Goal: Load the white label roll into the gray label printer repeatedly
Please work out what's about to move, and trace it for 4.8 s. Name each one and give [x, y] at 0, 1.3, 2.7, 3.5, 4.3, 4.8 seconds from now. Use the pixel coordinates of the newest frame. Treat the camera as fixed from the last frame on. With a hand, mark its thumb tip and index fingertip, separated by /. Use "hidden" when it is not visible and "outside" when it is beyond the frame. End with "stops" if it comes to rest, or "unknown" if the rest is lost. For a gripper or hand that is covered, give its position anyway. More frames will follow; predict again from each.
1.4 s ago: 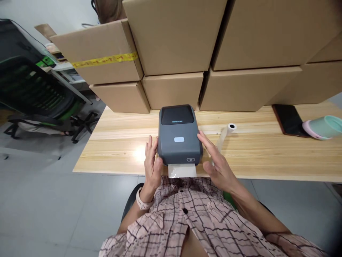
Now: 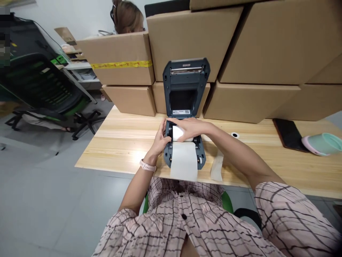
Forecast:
gray label printer: [184, 128] [184, 128] [183, 128] [182, 127] [184, 137] [184, 138]
large white label roll: [181, 133] [211, 124] stops
small white paper roll with black core: [235, 136] [237, 134] [182, 141] [182, 141] hidden hidden
left hand: [172, 140]/[166, 117] [172, 140]/[169, 118] [177, 138]/[169, 118] [174, 133]/[168, 118] [152, 131]/[157, 123] [173, 155]/[184, 146]
right hand: [178, 141]/[167, 118] [228, 139]/[218, 133] [185, 167]/[180, 158] [188, 175]/[179, 162] [209, 149]/[193, 131] [201, 161]/[185, 151]

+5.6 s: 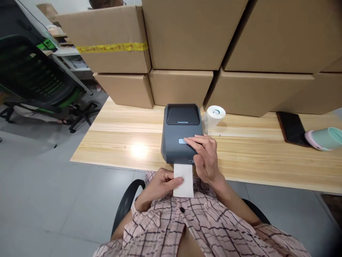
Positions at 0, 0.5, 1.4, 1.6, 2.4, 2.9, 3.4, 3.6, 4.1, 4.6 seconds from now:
gray label printer: [182, 133] [182, 134] [183, 123] [183, 119] [184, 129] [184, 129] [184, 130] [184, 130] [185, 130] [182, 121]
large white label roll: [214, 117] [214, 117] [214, 117] [214, 117] [214, 117] [214, 117] [218, 115] [214, 111] [213, 175] [190, 122]
small white paper roll with black core: hidden hidden [181, 134] [181, 134] [236, 138] [230, 133] [233, 134] stops
left hand: [185, 179]/[172, 194] [167, 159]/[159, 140] [174, 130]/[165, 110] [174, 131]/[165, 110] [170, 131]/[167, 110] [174, 128]/[172, 110] [173, 128]/[172, 111] [173, 128]/[170, 108] [173, 128]/[166, 107] [171, 132]/[160, 109]
right hand: [195, 157]/[183, 140] [186, 160]/[184, 143] [183, 85]/[184, 62] [177, 123]/[178, 125] [237, 144]/[225, 135] [229, 138]/[227, 130] [216, 125]/[211, 108] [212, 121]/[208, 108] [231, 186]/[202, 166] [204, 139]/[188, 122]

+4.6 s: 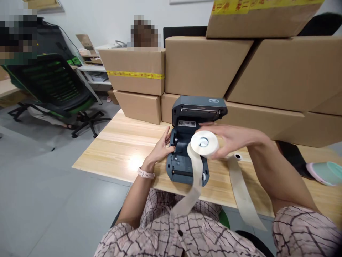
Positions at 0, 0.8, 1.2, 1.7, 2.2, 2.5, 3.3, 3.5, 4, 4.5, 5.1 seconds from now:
gray label printer: [188, 139] [188, 135] [189, 132] [190, 133] [188, 134] [189, 133] [191, 135] [191, 135] [194, 147] [190, 151] [190, 153]
large white label roll: [204, 145] [197, 146] [189, 143] [186, 147] stops
left hand: [177, 148]/[169, 125] [176, 149]/[170, 126] [176, 149]/[170, 125] [175, 149]/[170, 125] [178, 147]/[175, 126] [183, 156]/[181, 134] [193, 179]/[202, 166] [200, 192]/[203, 166] [177, 198]/[189, 196] [178, 158]/[167, 139] [167, 173]/[166, 184]
right hand: [211, 160]/[196, 142] [197, 152]/[190, 145] [188, 152]/[183, 141] [182, 155]/[181, 142] [187, 183]/[180, 164] [191, 190]/[180, 165] [217, 74]/[203, 75] [219, 75]/[203, 77] [227, 138]/[201, 130] [202, 170]/[199, 166] [197, 166]/[197, 153]

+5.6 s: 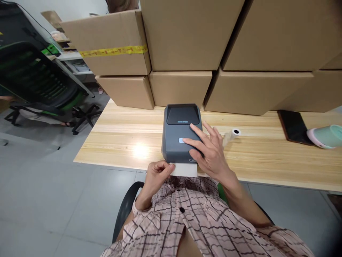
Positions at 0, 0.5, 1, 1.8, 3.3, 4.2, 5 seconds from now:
gray label printer: [182, 133] [183, 133] [184, 131] [181, 115] stops
small white paper roll with black core: [236, 133] [236, 133] [236, 133] [236, 133] [236, 133] [180, 132] [180, 134]
left hand: [174, 163]/[167, 176] [167, 156]/[161, 138] [155, 151]/[160, 132] [172, 131]/[167, 107] [168, 132]/[173, 113] [170, 133]/[171, 112] [175, 129]/[174, 112]
right hand: [188, 148]/[183, 141] [193, 158]/[201, 134] [215, 156]/[208, 129] [186, 82]/[202, 41] [232, 121]/[231, 103] [177, 137]/[173, 127] [183, 170]/[173, 153]

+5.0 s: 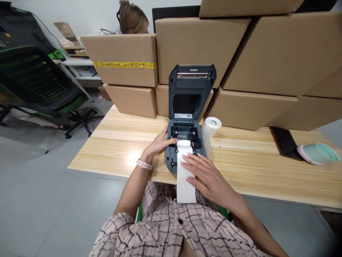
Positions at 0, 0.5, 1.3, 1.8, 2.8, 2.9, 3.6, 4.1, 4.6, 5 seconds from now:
gray label printer: [184, 127] [185, 128] [188, 144] [188, 144] [189, 144] [191, 142] [186, 128] stops
small white paper roll with black core: [184, 144] [184, 144] [184, 144] [184, 144] [184, 144] [184, 144] [184, 144] [184, 143] [235, 137] [230, 143]
left hand: [179, 139]/[177, 123] [169, 123]/[174, 126] [179, 151]/[166, 133] [169, 176]/[170, 190] [158, 163]/[159, 154] [157, 155]/[157, 147] [179, 139]/[170, 119] [172, 142]/[165, 118] [174, 141]/[167, 119] [175, 141]/[168, 119]
right hand: [187, 181]/[178, 164] [232, 63]/[220, 59] [201, 167]/[189, 158] [201, 167]/[191, 158] [199, 178]/[197, 151] [203, 180]/[202, 148] [187, 126]/[180, 124] [185, 143]/[176, 141] [232, 142]/[218, 125] [226, 148]/[221, 140]

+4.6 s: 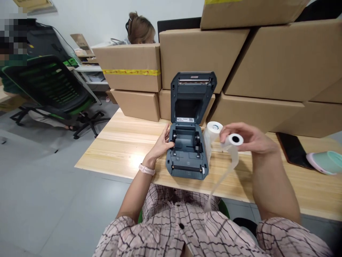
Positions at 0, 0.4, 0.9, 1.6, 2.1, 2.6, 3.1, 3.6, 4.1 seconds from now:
large white label roll: [213, 132] [213, 132] [214, 132] [188, 142] stops
left hand: [175, 144]/[169, 122] [175, 144]/[170, 123] [174, 145]/[172, 123] [175, 146]/[173, 123] [175, 145]/[173, 123] [176, 143]/[172, 124] [179, 158]/[167, 138] [178, 159]/[167, 141] [179, 163]/[168, 146]
right hand: [232, 147]/[218, 130] [228, 153]/[223, 145] [215, 138]/[211, 124] [183, 151]/[180, 137] [184, 158]/[177, 146] [183, 184]/[179, 162] [180, 182]/[178, 161] [179, 183]/[178, 162] [185, 188]/[179, 164]

